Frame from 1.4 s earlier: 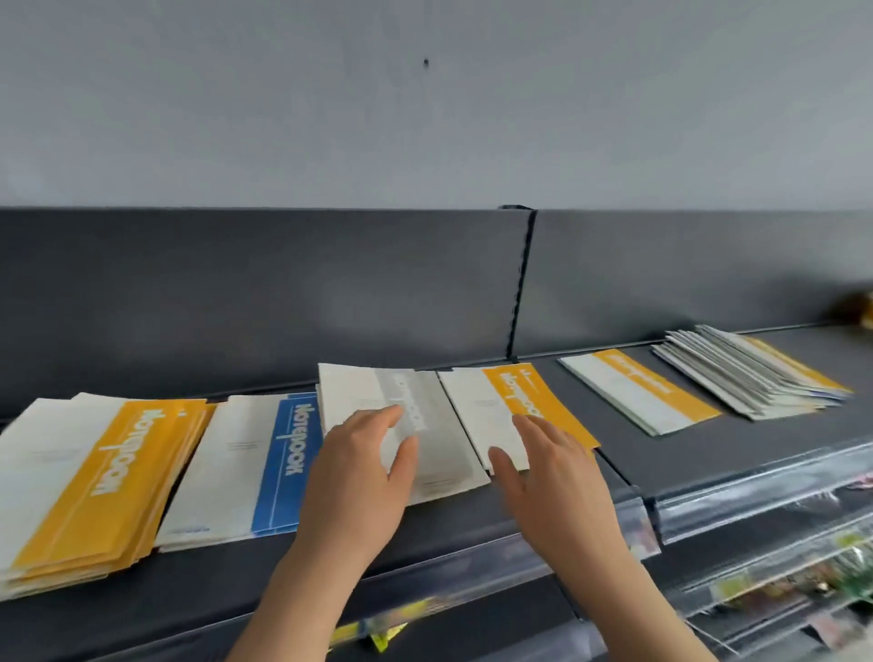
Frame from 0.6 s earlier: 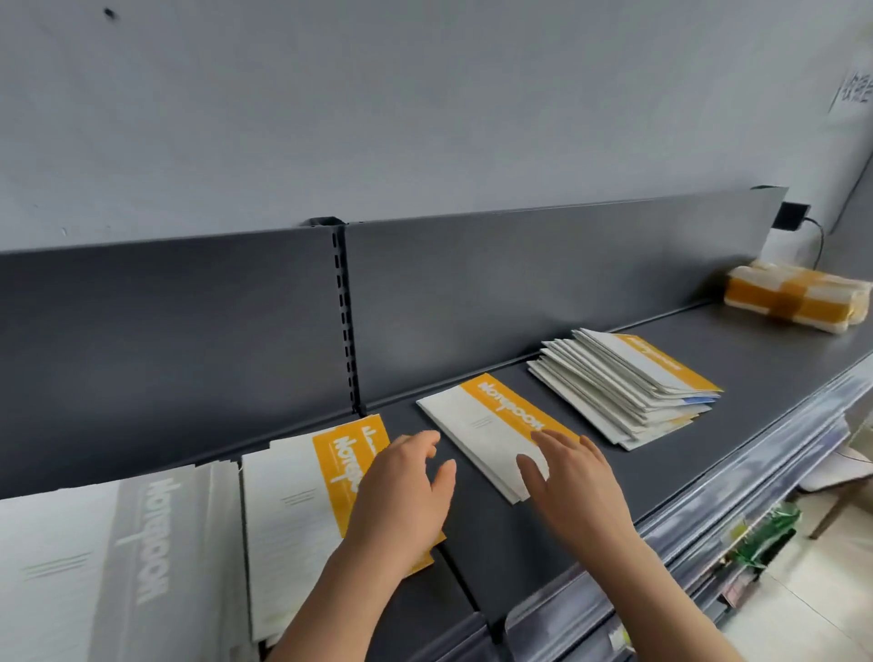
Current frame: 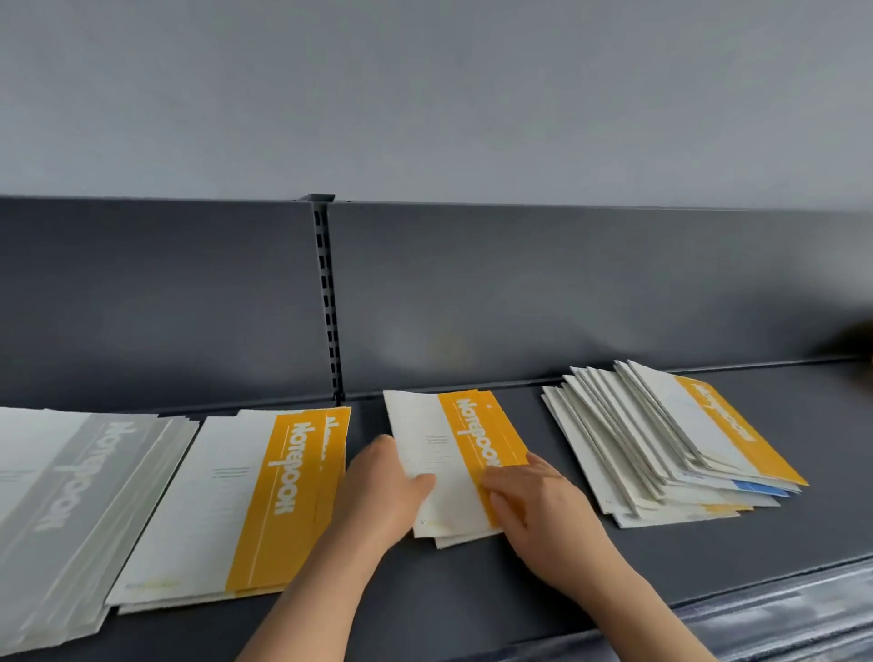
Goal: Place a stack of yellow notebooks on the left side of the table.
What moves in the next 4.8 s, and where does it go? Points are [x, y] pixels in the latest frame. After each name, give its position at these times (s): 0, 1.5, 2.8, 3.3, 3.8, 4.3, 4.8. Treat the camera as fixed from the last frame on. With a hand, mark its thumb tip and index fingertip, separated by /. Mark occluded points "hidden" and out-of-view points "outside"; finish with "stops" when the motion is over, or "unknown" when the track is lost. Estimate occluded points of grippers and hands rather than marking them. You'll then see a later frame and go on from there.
small stack of yellow notebooks: [453, 461] [323, 451] [220, 491] stops
small stack of yellow notebooks: [712, 423] [712, 423] [712, 423] [699, 412] [622, 413] [576, 432] [556, 439]
fanned pile of mixed notebooks: [655, 455] [655, 455] [655, 455] [644, 450] [580, 452] [561, 503] [561, 503]
left hand: [432, 471]/[413, 458] [270, 474]/[256, 428] [487, 421]/[473, 391] [628, 436]/[591, 423] [546, 455]/[534, 432] [563, 422]/[553, 426] [536, 440]/[522, 428]
right hand: [500, 494]/[487, 502] [375, 474]/[379, 433] [571, 446]/[576, 428] [707, 438]/[707, 425] [636, 448]/[627, 416] [614, 458]/[587, 440] [629, 448]/[608, 420]

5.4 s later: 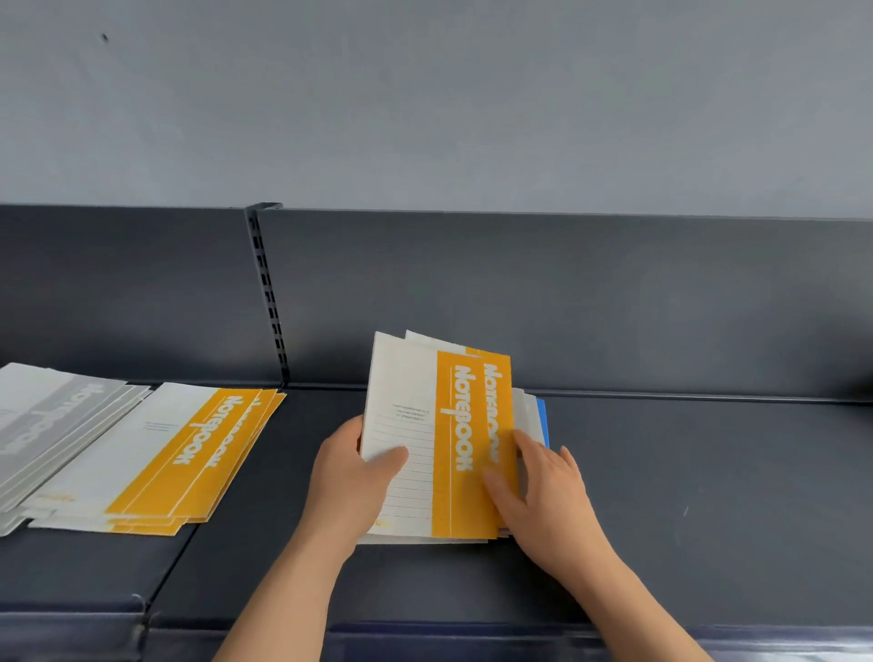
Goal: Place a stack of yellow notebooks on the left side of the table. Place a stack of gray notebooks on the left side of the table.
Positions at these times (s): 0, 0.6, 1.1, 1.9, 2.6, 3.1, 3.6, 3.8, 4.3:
small stack of yellow notebooks: [436, 440] [255, 437] [165, 441] [163, 448] stops
small stack of gray notebooks: hidden [494, 442] [494, 442] [494, 442] [439, 432] [430, 434] [370, 405] [267, 408] outside
left hand: [403, 443]/[403, 424] [194, 457]/[211, 413] [88, 442]/[117, 399] [237, 423]/[249, 397] [400, 435]/[395, 443] [392, 448]/[398, 429] [316, 436]/[325, 404] [203, 443]/[214, 408] outside
right hand: [483, 457]/[506, 427] [280, 452]/[328, 391] [167, 458]/[214, 423] [342, 431]/[365, 416] [465, 461]/[460, 466] [494, 461]/[492, 488] [395, 445]/[424, 407] [297, 447]/[331, 389] outside

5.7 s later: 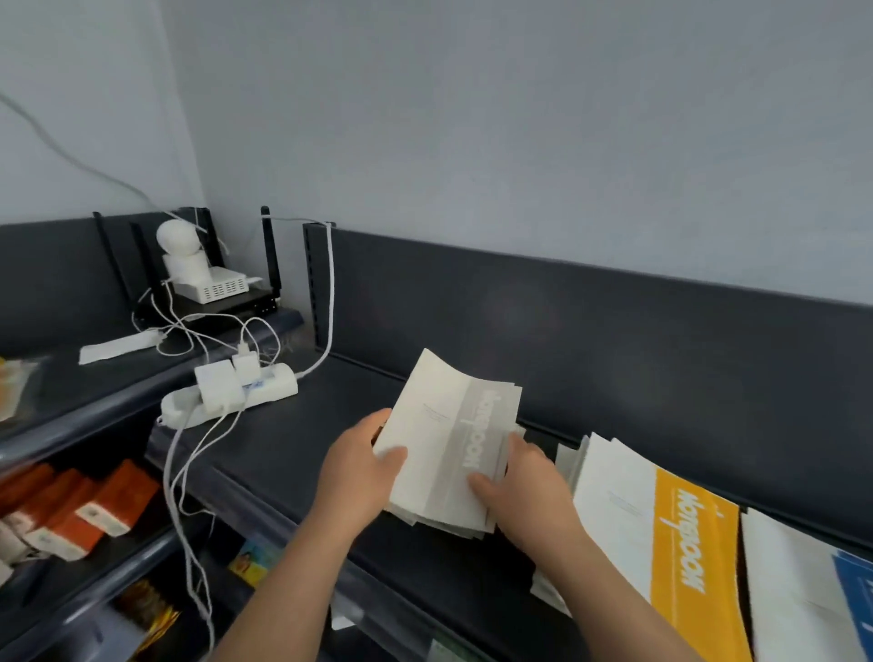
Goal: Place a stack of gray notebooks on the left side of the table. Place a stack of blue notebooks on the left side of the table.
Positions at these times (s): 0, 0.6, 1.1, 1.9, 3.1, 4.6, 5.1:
left hand: [400, 444]/[407, 410] [397, 440]/[396, 413] [589, 468]/[590, 439] outside unknown
right hand: [473, 465]/[499, 440] [463, 455]/[487, 438] [656, 505]/[664, 498] unknown

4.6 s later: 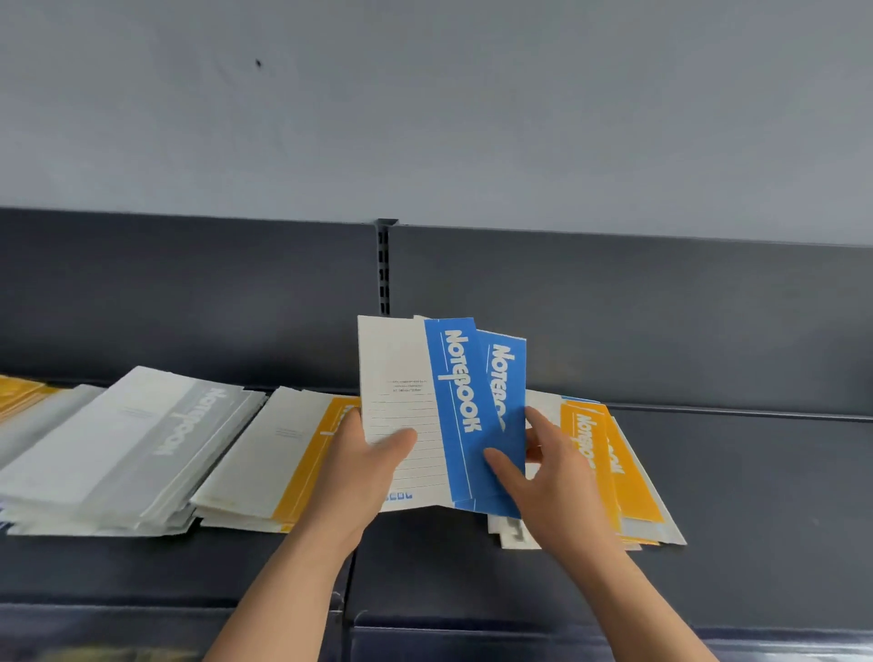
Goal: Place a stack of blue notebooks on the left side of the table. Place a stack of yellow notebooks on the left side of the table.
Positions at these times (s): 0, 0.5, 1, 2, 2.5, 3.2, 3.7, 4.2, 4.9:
small stack of blue notebooks: [441, 415] [173, 411] outside outside [15, 438] stops
small stack of yellow notebooks: [593, 457] [593, 457] [593, 457] [593, 457] [593, 457] [593, 457] [535, 457] [515, 457] [496, 438]
left hand: [413, 426]/[406, 407] [137, 434]/[142, 403] outside outside outside [277, 420]/[287, 388] [476, 444]/[474, 447] [486, 457]/[476, 441] [456, 451]/[457, 430]
right hand: [486, 445]/[513, 406] [242, 436]/[253, 405] [41, 427]/[75, 394] [15, 419]/[66, 396] [40, 418]/[102, 381] [368, 449]/[403, 418] [539, 487]/[528, 477] [571, 480]/[565, 454] [582, 481]/[572, 467]

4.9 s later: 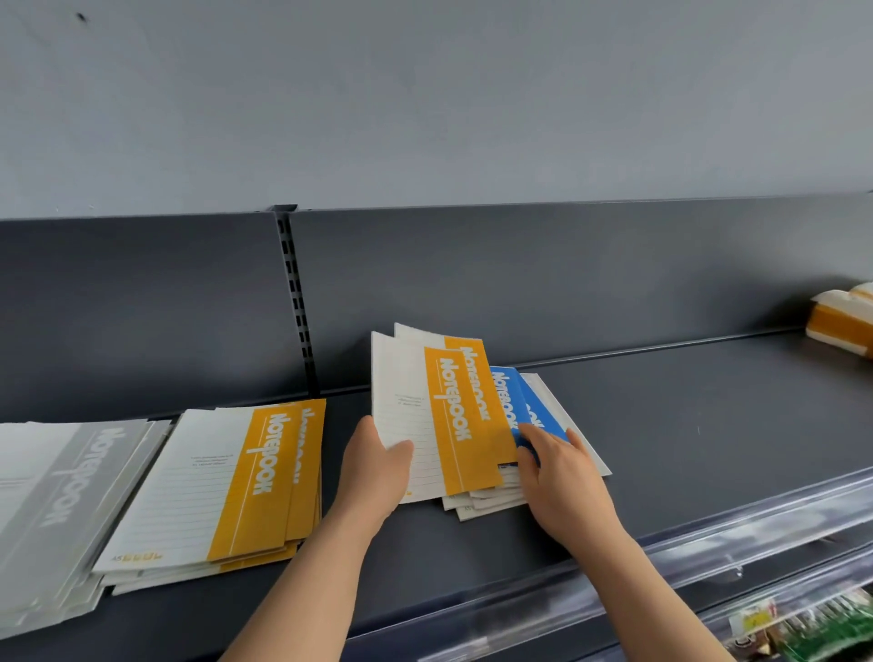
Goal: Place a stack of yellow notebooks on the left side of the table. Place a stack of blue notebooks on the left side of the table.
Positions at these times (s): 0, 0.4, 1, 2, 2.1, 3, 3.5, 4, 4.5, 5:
small stack of yellow notebooks: [436, 416] [346, 405] [232, 476] [207, 480] stops
small stack of blue notebooks: [525, 405] [525, 405] [525, 405] [464, 434] [452, 433] [297, 425] outside outside outside outside
left hand: [402, 438]/[399, 418] [301, 432]/[287, 412] [188, 471]/[155, 429] [427, 440]/[419, 429] [430, 441]/[423, 428] [244, 458]/[242, 436] outside outside outside outside
right hand: [524, 440]/[513, 429] [376, 442]/[400, 405] [261, 474]/[296, 447] [536, 432]/[518, 432] [529, 435]/[503, 416] [347, 446]/[349, 417] outside/[4, 463] outside outside outside

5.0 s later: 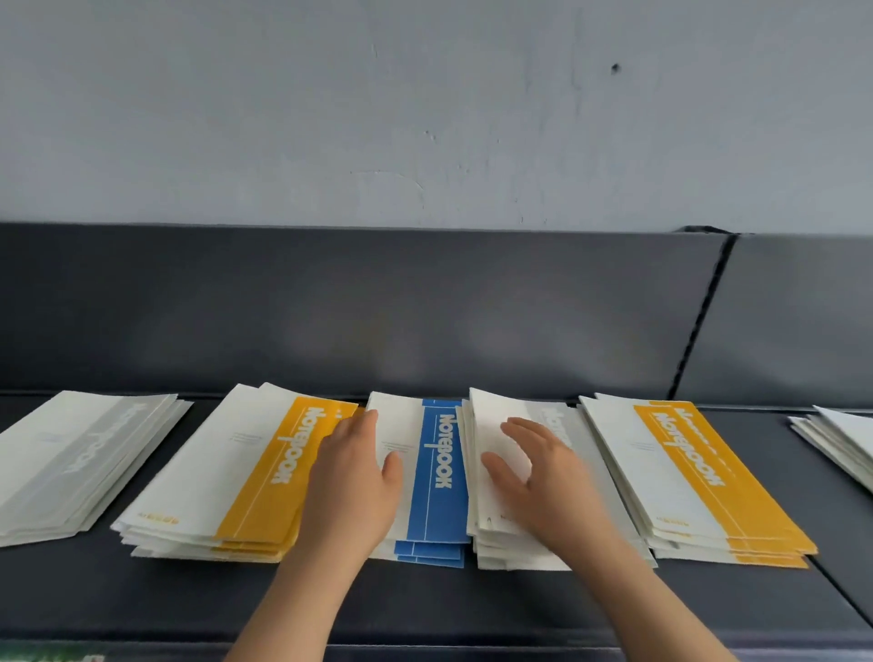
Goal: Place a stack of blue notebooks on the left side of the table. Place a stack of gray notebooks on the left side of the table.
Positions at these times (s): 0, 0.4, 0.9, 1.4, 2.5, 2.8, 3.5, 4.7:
small stack of gray notebooks: [850, 430] [850, 430] [850, 430] [811, 479] [723, 438] [623, 441] [475, 442] [117, 442]
left hand: [397, 435]/[373, 391] [515, 430]/[498, 391] [798, 453]/[770, 427] outside [846, 466]/[823, 439] [710, 474]/[690, 445] [474, 465]/[456, 440] outside
right hand: [485, 449]/[498, 413] [606, 460]/[613, 428] outside outside outside [811, 496]/[816, 476] [564, 479]/[563, 441] [51, 465]/[85, 473]

